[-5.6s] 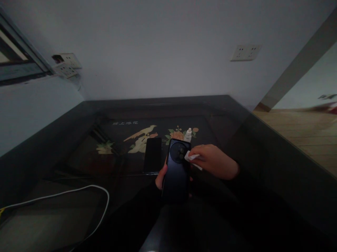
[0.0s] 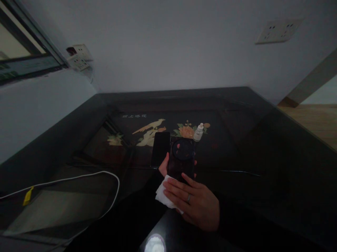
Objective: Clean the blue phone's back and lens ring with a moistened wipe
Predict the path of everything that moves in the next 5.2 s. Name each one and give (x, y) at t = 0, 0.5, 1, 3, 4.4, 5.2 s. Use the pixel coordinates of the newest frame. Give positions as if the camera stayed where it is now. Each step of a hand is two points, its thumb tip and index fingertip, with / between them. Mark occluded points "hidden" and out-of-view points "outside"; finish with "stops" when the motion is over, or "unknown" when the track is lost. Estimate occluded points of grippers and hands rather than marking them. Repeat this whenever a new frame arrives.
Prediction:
dark blue phone case with round camera ring: (181, 168) (178, 166) (175, 162) hidden (181, 174) (187, 177)
white wipe: (168, 193) (169, 194) (183, 187) (190, 170) (207, 161) (219, 147)
left hand: (168, 153)/(191, 154) (166, 150)/(188, 151) (162, 150)/(184, 148) unknown
right hand: (179, 203)/(165, 191) (181, 204)/(166, 192) (194, 202)/(180, 189) (199, 181)/(191, 171) (210, 167)/(201, 160) (225, 149)/(217, 144)

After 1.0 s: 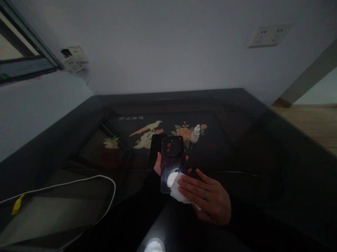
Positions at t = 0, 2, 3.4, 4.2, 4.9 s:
dark blue phone case with round camera ring: (173, 165) hidden (179, 176) (184, 179) (189, 187)
white wipe: (181, 189) (188, 172) (204, 163) (216, 148) (200, 160)
right hand: (192, 204)/(178, 191) (196, 182)/(189, 172) (208, 168)/(199, 162) (221, 150)/(213, 146) (211, 167)/(198, 157)

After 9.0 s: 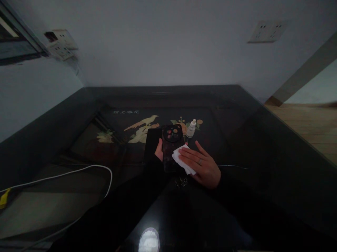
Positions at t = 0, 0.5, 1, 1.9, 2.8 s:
dark blue phone case with round camera ring: (173, 148) (177, 149) (177, 152) (177, 152) (180, 159)
white wipe: (183, 159) (178, 171) (184, 162) (214, 138) (185, 138)
left hand: (161, 139)/(183, 141) (165, 141)/(186, 144) (166, 141)/(186, 141) (165, 140)/(183, 138) (172, 144)/(182, 140)
right hand: (188, 170)/(178, 158) (183, 174)/(171, 165) (188, 169)/(177, 159) (216, 138)/(209, 134) (186, 148)/(179, 135)

